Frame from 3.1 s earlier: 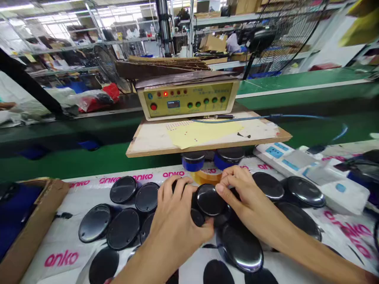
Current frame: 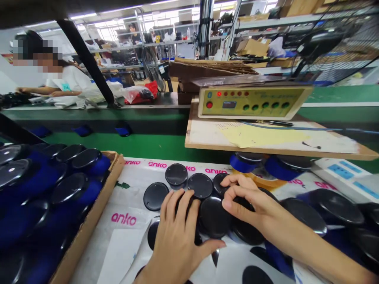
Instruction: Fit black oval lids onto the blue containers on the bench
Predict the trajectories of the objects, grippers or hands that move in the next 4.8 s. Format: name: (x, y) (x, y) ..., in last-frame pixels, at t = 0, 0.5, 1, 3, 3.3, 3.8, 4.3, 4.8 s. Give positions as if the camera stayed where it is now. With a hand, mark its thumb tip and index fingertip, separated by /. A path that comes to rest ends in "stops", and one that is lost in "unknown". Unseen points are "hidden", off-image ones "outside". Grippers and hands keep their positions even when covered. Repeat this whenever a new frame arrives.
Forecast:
black round lid: hidden hidden hidden (289, 252) (183, 203) (184, 200) (186, 195) (182, 208)
left hand: (224, 239)/(200, 204) (210, 228)/(200, 203) (215, 226)/(200, 203) (192, 255)/(182, 225) (188, 223)/(177, 193) (190, 242)/(172, 193) (109, 195)/(123, 204) (184, 227)/(176, 195)
right hand: (224, 199)/(229, 210) (220, 200)/(224, 212) (221, 202)/(225, 211) (306, 241)/(300, 239) (184, 183)/(191, 194) (185, 184)/(189, 195) (192, 178)/(195, 189) (184, 189)/(189, 199)

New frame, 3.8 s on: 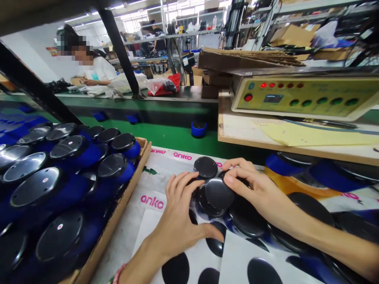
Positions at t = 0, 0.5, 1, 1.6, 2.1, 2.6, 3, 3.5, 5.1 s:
black round lid: (220, 193) (224, 188) (214, 201) (213, 204) (212, 204) (213, 205) (212, 202) stops
left hand: (224, 236)/(204, 185) (149, 177)/(160, 187) (215, 220)/(206, 187) (216, 222)/(206, 188) (216, 222)/(206, 189) (216, 223)/(207, 189) (215, 221)/(205, 187) outside/(245, 258) unknown
right hand: (223, 177)/(224, 189) (233, 172)/(233, 184) (219, 182)/(223, 193) (218, 188)/(221, 195) (218, 189)/(224, 195) (217, 190)/(226, 196) (215, 185)/(238, 184) outside (289, 176)/(280, 183)

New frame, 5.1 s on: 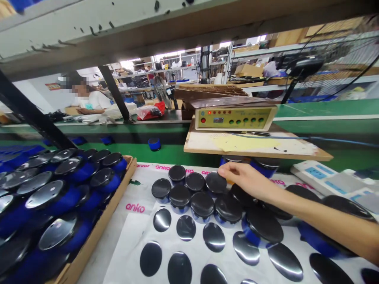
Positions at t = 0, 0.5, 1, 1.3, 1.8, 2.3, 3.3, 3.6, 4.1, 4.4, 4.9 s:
black round lid: hidden (221, 177) (241, 273) (233, 274) (232, 274) (231, 274) (211, 241) (211, 241) (211, 245) stops
blue container with black top: (216, 185) (219, 183) (222, 230) (226, 280) (225, 280) (226, 279) (212, 246) (211, 245) (211, 249) stops
blue container with black top: (195, 183) (195, 183) (195, 183) (195, 183) (195, 183) (195, 183) (195, 183) (195, 183) (201, 176) (210, 212) outside
right hand: (218, 169)/(222, 176) (228, 163)/(225, 171) (242, 239)/(244, 262) (238, 246)/(242, 267) (240, 254)/(249, 272) (241, 257)/(251, 276) outside unknown

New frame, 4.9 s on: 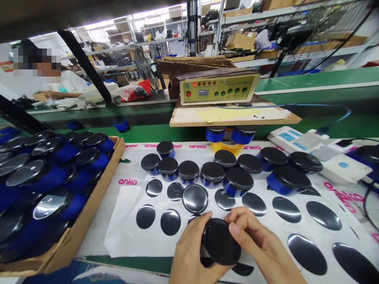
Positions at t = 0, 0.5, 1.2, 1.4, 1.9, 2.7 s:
black round lid: (222, 241) (221, 241) (220, 242) (220, 241) (220, 242) (190, 146)
blue container with black top: (216, 244) (215, 244) (215, 245) (215, 245) (216, 245) (190, 151)
left hand: (224, 258)/(210, 216) (226, 258)/(210, 215) (222, 255)/(211, 215) (222, 256)/(211, 215) (223, 256)/(211, 216) (173, 223)/(172, 208)
right hand: (233, 223)/(239, 242) (229, 222)/(236, 239) (228, 222)/(238, 240) (228, 223)/(237, 238) (227, 221)/(237, 238) (186, 152)/(183, 138)

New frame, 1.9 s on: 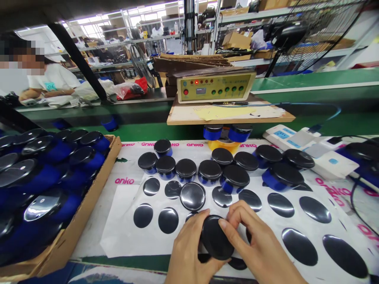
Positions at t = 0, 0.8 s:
black round lid: (217, 237) (188, 145)
blue container with black top: (213, 241) (187, 149)
left hand: (220, 251)/(209, 213) (171, 221)/(170, 206)
right hand: (224, 217)/(234, 234) (184, 150)/(181, 136)

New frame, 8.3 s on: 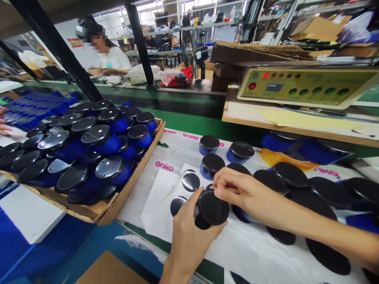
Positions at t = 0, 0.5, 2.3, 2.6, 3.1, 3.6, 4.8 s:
black round lid: (213, 207) (214, 207) (183, 140) stops
black round lid: hidden hidden outside outside hidden outside (199, 111)
blue container with black top: (207, 212) (208, 213) (185, 143) stops
blue container with black top: (208, 145) (208, 145) (217, 141) (290, 182) (347, 206) (364, 214) (199, 114)
left hand: (218, 220)/(201, 189) (218, 218)/(202, 189) (221, 146)/(219, 130) (281, 199)/(289, 144) (316, 213)/(352, 155) (327, 216)/(374, 159) (205, 117)/(199, 109)
right hand: (214, 187)/(221, 196) (215, 188)/(222, 195) (353, 281)/outside unknown

